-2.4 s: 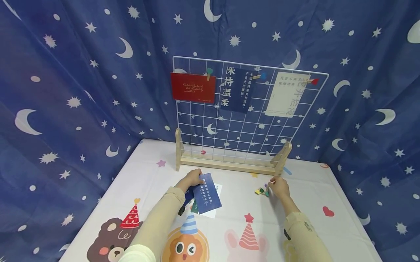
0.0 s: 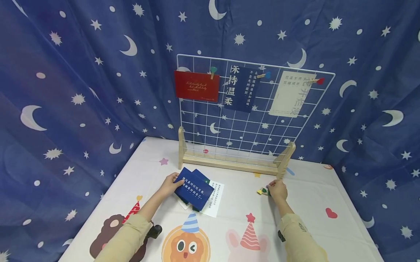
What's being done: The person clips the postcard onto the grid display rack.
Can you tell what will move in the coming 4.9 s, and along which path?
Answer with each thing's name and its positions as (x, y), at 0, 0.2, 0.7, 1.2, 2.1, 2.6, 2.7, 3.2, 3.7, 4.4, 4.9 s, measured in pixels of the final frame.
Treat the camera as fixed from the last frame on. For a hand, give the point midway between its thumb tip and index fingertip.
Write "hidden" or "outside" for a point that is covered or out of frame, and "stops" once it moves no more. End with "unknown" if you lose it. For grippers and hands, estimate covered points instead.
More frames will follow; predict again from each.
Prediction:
navy postcard with two lines of white text: (195, 189) (195, 189) (196, 189) (197, 189) (198, 186) (199, 182) (199, 182) (199, 179) (199, 175) (200, 168) (200, 164)
wooden clip with purple heart: hidden hidden hidden hidden (275, 181) (276, 179) (276, 179) (274, 181) (272, 181) (270, 180) (268, 177)
left hand: (182, 180) (183, 180) (186, 178) (186, 179) (185, 178) (188, 174) (188, 173) (185, 173) (185, 170) (186, 165) (186, 161)
right hand: (269, 187) (270, 187) (272, 181) (269, 181) (273, 180) (272, 179) (272, 179) (272, 179) (272, 179) (271, 178) (269, 176)

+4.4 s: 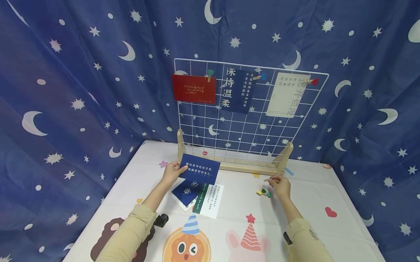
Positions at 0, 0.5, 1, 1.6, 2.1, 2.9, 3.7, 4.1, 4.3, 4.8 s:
navy postcard with two lines of white text: (199, 170) (199, 165) (197, 160) (197, 155) (196, 152) (197, 147) (198, 141) (199, 140) (199, 138) (200, 135)
wooden clip with purple heart: (269, 180) (267, 177) (264, 174) (260, 170) (255, 168) (248, 160) (240, 154) (233, 152) (231, 148) (228, 140)
left hand: (186, 166) (185, 163) (184, 158) (184, 153) (184, 150) (184, 145) (185, 140) (185, 138) (186, 137) (186, 132)
right hand: (270, 178) (268, 176) (265, 174) (260, 169) (254, 166) (247, 159) (240, 154) (235, 151) (232, 148) (230, 140)

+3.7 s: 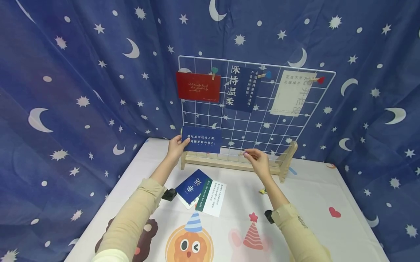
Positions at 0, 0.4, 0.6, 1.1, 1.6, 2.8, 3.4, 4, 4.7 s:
navy postcard with two lines of white text: (201, 140) (202, 138) (202, 137) (203, 133) (202, 129) (203, 120) stops
wooden clip with purple heart: (243, 153) (237, 151) (234, 147) (232, 139) (230, 128) (227, 114) stops
left hand: (188, 138) (189, 136) (189, 135) (189, 130) (188, 126) (191, 117) (191, 115) (188, 115) (188, 113)
right hand: (244, 153) (238, 150) (236, 147) (234, 139) (231, 126) (229, 113) (227, 112) (228, 113) (232, 116)

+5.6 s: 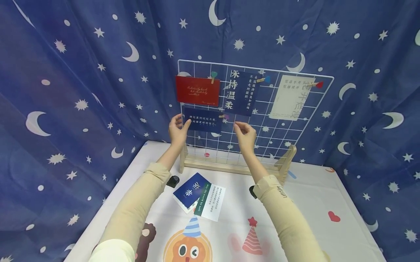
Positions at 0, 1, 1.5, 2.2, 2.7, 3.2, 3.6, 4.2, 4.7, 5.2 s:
left hand: (185, 117) (199, 136) (204, 146) (209, 155) (213, 165) (216, 172) (218, 178) (216, 187) (215, 189) (214, 191)
right hand: (234, 124) (245, 140) (250, 149) (261, 162) (270, 173) (273, 180) (273, 185) (271, 191) (271, 195) (271, 197)

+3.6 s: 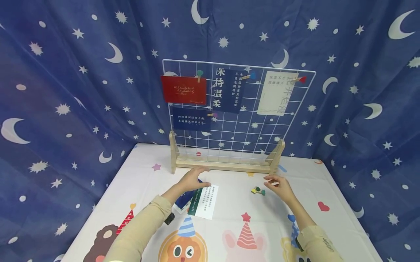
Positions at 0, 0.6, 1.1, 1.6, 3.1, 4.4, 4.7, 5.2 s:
white postcard with green stripe: (203, 200) (203, 200) (203, 200) (203, 201) (201, 200) (206, 192) (207, 187) (207, 181)
left hand: (209, 177) (208, 185) (207, 188) (206, 190) (195, 187) (193, 187) (193, 184) (193, 179)
right hand: (264, 180) (262, 186) (262, 190) (263, 192) (262, 192) (263, 193) stops

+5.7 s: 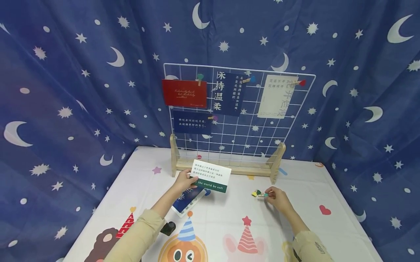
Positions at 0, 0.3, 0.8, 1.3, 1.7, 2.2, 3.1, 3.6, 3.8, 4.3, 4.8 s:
white postcard with green stripe: (211, 176) (213, 172) (218, 169) (223, 164) (225, 162) (228, 159) (235, 148) (237, 141) (238, 140) (240, 135) (241, 132)
wooden clip with teal heart: (264, 196) (264, 195) (265, 196) (266, 195) (265, 194) (265, 188) (263, 180) (264, 169) (264, 164) (262, 148) (267, 138)
left hand: (196, 174) (199, 172) (204, 169) (209, 163) (212, 161) (214, 157) (221, 147) (223, 140) (223, 139) (226, 136) (227, 134)
right hand: (266, 196) (264, 196) (266, 196) (266, 196) (265, 194) (266, 188) (264, 179) (263, 168) (263, 164) (263, 149) (269, 139)

